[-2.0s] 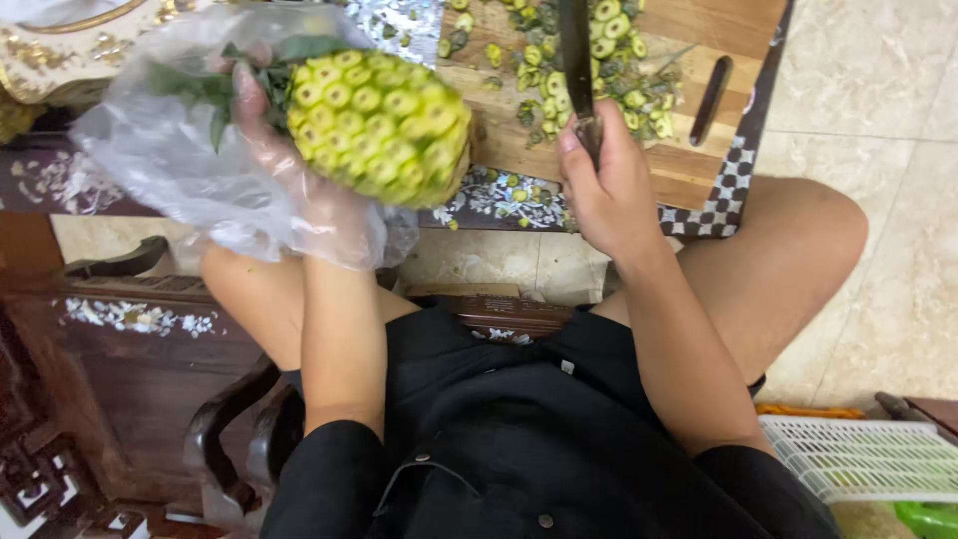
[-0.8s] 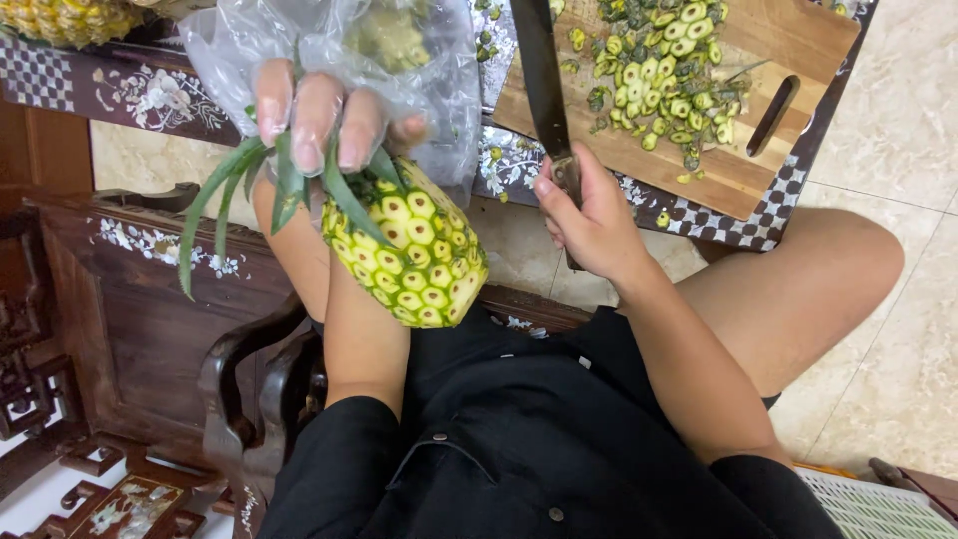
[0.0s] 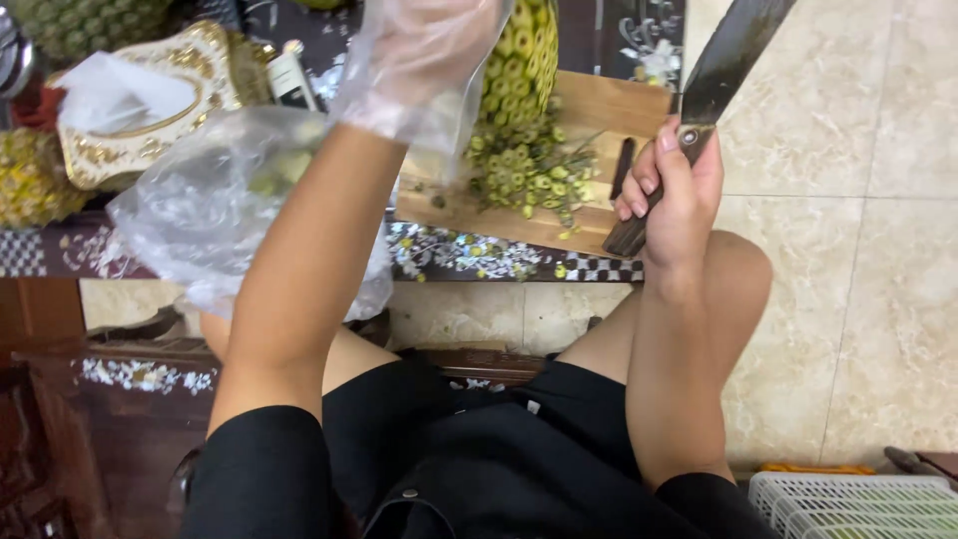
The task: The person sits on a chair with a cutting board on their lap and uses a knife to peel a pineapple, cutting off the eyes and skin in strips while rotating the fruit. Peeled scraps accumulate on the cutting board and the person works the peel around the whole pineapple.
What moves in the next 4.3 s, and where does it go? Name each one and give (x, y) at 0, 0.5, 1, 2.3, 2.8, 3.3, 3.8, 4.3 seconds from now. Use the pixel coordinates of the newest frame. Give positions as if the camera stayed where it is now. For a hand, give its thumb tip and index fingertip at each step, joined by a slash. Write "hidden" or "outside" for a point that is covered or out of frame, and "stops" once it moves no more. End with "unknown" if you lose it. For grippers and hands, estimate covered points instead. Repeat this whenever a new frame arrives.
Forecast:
peeled yellow-green pineapple: (516, 60) outside (554, 48) hidden hidden hidden hidden hidden
large knife with wooden handle: (709, 97) (712, 82) (684, 103) (670, 122) (667, 129) (616, 143) (530, 239) (548, 333)
pile of pineapple peel scraps: (527, 165) (527, 165) (527, 165) (547, 143) (544, 158) (532, 150) stops
left hand: (407, 60)/(389, 43) (533, 12)/outside (466, 72)/(433, 21) (532, 148)/(490, 71) (538, 99)/(512, 34) (439, 205)/(439, 143) (416, 287)/(384, 248) (448, 284)/(416, 238)
right hand: (670, 132)/(667, 134) (674, 121)/(672, 122) (651, 132)/(652, 138) (646, 162)/(662, 177) (683, 189)/(692, 161) (650, 199)/(663, 168) (532, 290)/(529, 281) (542, 372)/(542, 371)

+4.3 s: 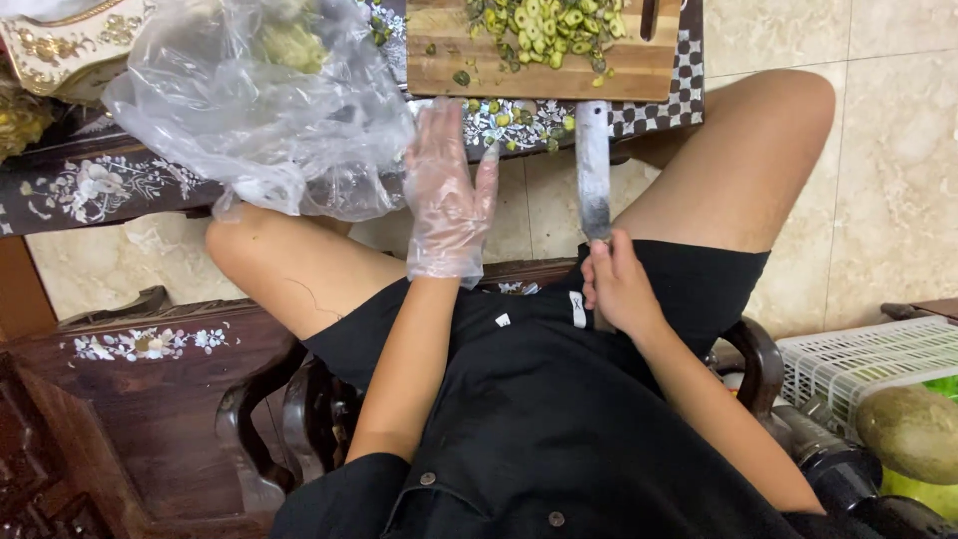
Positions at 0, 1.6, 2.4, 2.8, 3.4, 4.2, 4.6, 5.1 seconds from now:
large knife with wooden handle: (596, 202) (583, 38) outside outside (701, 3) (668, 158) (661, 134) (711, 19)
wooden cutting board: (542, 27) (542, 27) (571, 7) (569, 19) (525, 88) (495, 179) (483, 155) (533, 67)
clear plastic bag: (262, 97) (262, 97) (262, 97) (262, 97) (232, 99) (233, 88) (223, 65) (242, 61)
pile of pineapple peel scraps: (546, 27) outside outside outside (497, 91) (459, 196) (439, 167) (468, 67)
left hand: (493, 151)/(451, 101) (385, 18)/outside (438, 15)/(404, 5) outside/(429, 21) (339, 118)/(340, 120) (104, 56)/(88, 52) (185, 97)/(168, 112) (283, 160)/(282, 197)
right hand: (597, 243)/(593, 246) (597, 98)/(600, 45) (690, 16)/(703, 22) outside/(734, 2) (673, 97)/(697, 78) (632, 185)/(655, 153) (624, 160)/(647, 127) (673, 87)/(659, 43)

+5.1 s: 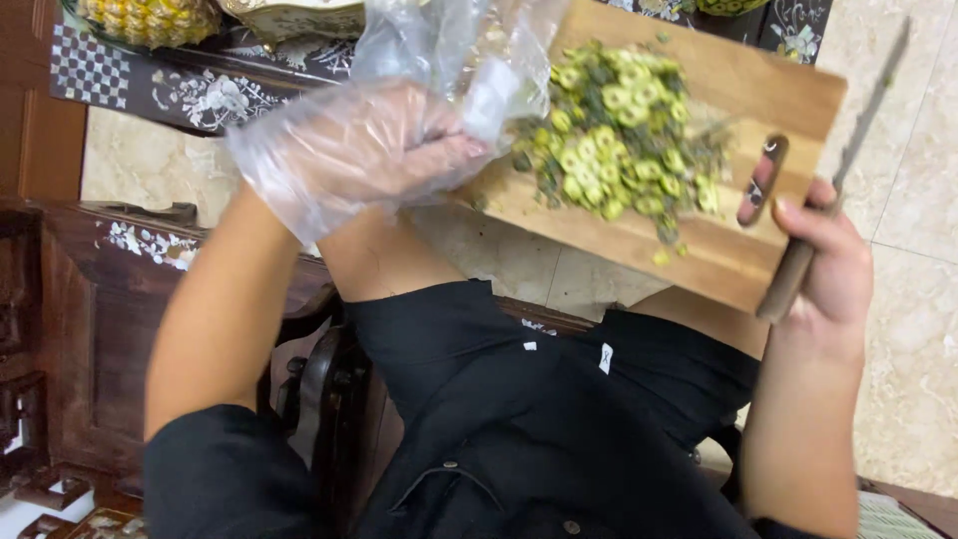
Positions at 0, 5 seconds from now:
clear plastic bag: (464, 60) (294, 57)
pile of pineapple peel scraps: (617, 132) (322, 54)
left hand: (480, 151)/(450, 179) (188, 107)/(213, 86)
right hand: (785, 212)/(783, 174) outside

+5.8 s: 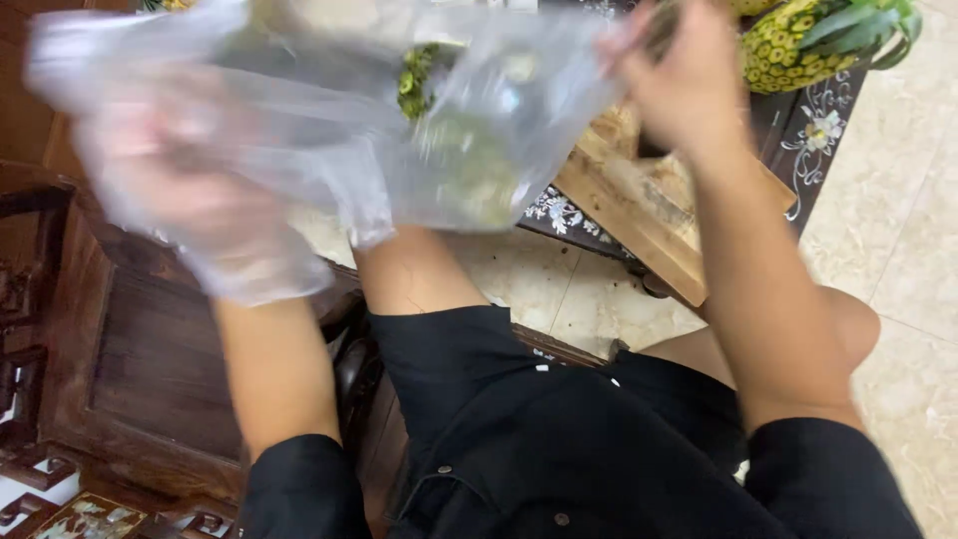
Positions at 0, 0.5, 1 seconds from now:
large knife with wooden handle: (659, 33) (652, 25) (671, 189)
clear plastic bag: (397, 120) (388, 106) (465, 44)
pile of pineapple peel scraps: (449, 127) (458, 137) (549, 115)
left hand: (198, 91)/(223, 110) (144, 63)/(155, 102) (453, 124)/(426, 79)
right hand: (603, 54)/(627, 49) (600, 45)/(629, 24) (626, 237)/(644, 231)

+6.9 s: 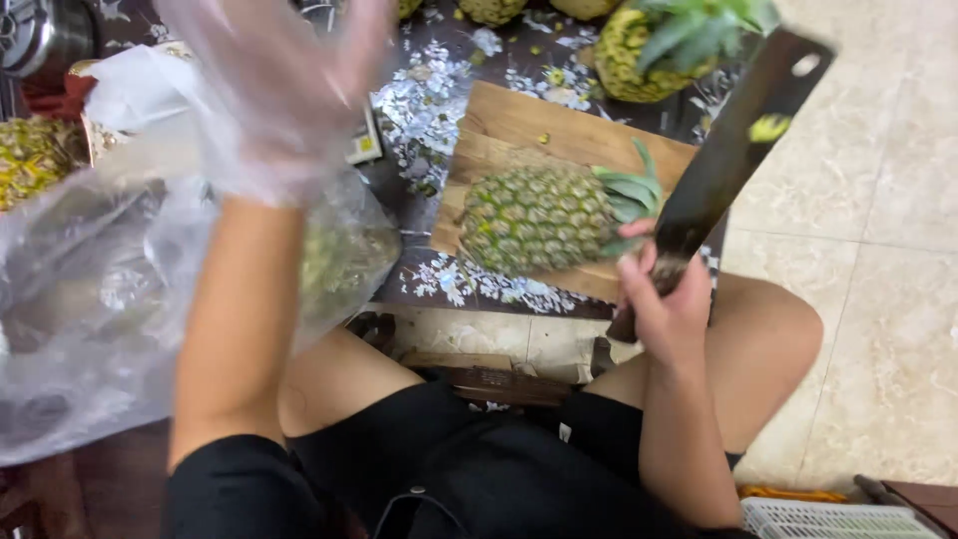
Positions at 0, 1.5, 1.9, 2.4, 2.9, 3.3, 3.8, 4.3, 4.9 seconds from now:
large knife with wooden handle: (707, 195) (738, 205) (722, 203) (702, 206) (639, 233) (572, 268) (572, 282) (572, 270) (565, 257)
unpeeled green pineapple: (536, 219) (554, 232) (522, 222) (508, 235) (527, 227) (516, 222) (516, 227) stops
left hand: (443, 49)/(418, 22) (562, 299)/(563, 182) (544, 235)/(481, 157) (460, 273)/(556, 201) (550, 313)/(540, 184) (541, 290)/(513, 182) (537, 293)/(511, 187) (540, 286)/(510, 184) (540, 293)/(509, 198)
right hand: (622, 260)/(633, 233) (687, 247)/(682, 229) (684, 244)/(669, 229) (673, 244)/(658, 246) (630, 294)/(625, 297) (572, 332)/(580, 336) (566, 325)/(580, 330) (570, 308)/(584, 306) (566, 296)/(578, 296)

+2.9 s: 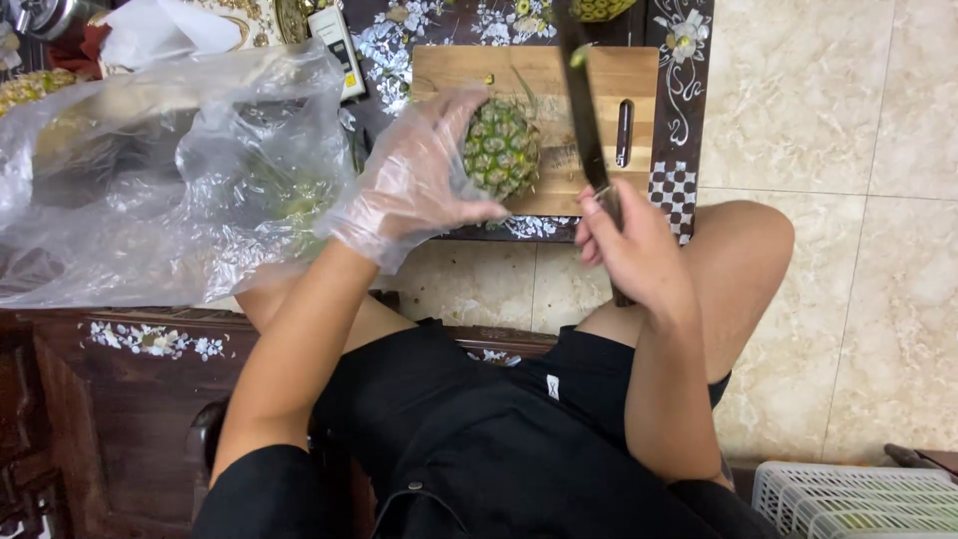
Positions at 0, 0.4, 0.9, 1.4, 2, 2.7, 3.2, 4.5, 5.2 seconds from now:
large knife with wooden handle: (590, 142) (532, 186) (533, 201) (536, 194) (535, 190) (545, 175) (532, 159) (553, 178) (539, 179)
unpeeled green pineapple: (486, 150) (477, 148) (477, 152) (475, 150) (481, 158) (454, 174) (447, 199) (481, 158) (493, 168)
left hand: (507, 222)/(484, 92) (500, 205)/(460, 93) (496, 208)/(459, 97) (499, 202)/(456, 93) (502, 212)/(459, 111) (486, 235)/(433, 135) (461, 264)/(421, 154) (507, 219)/(478, 111) (514, 221)/(484, 128)
right hand: (586, 203)/(584, 210) (534, 247)/(546, 256) (529, 241)/(545, 249) (535, 230)/(551, 230) (536, 226)/(551, 229) (555, 235)/(555, 252) (517, 209)/(520, 176) (559, 237)/(567, 242) (533, 211)/(551, 206)

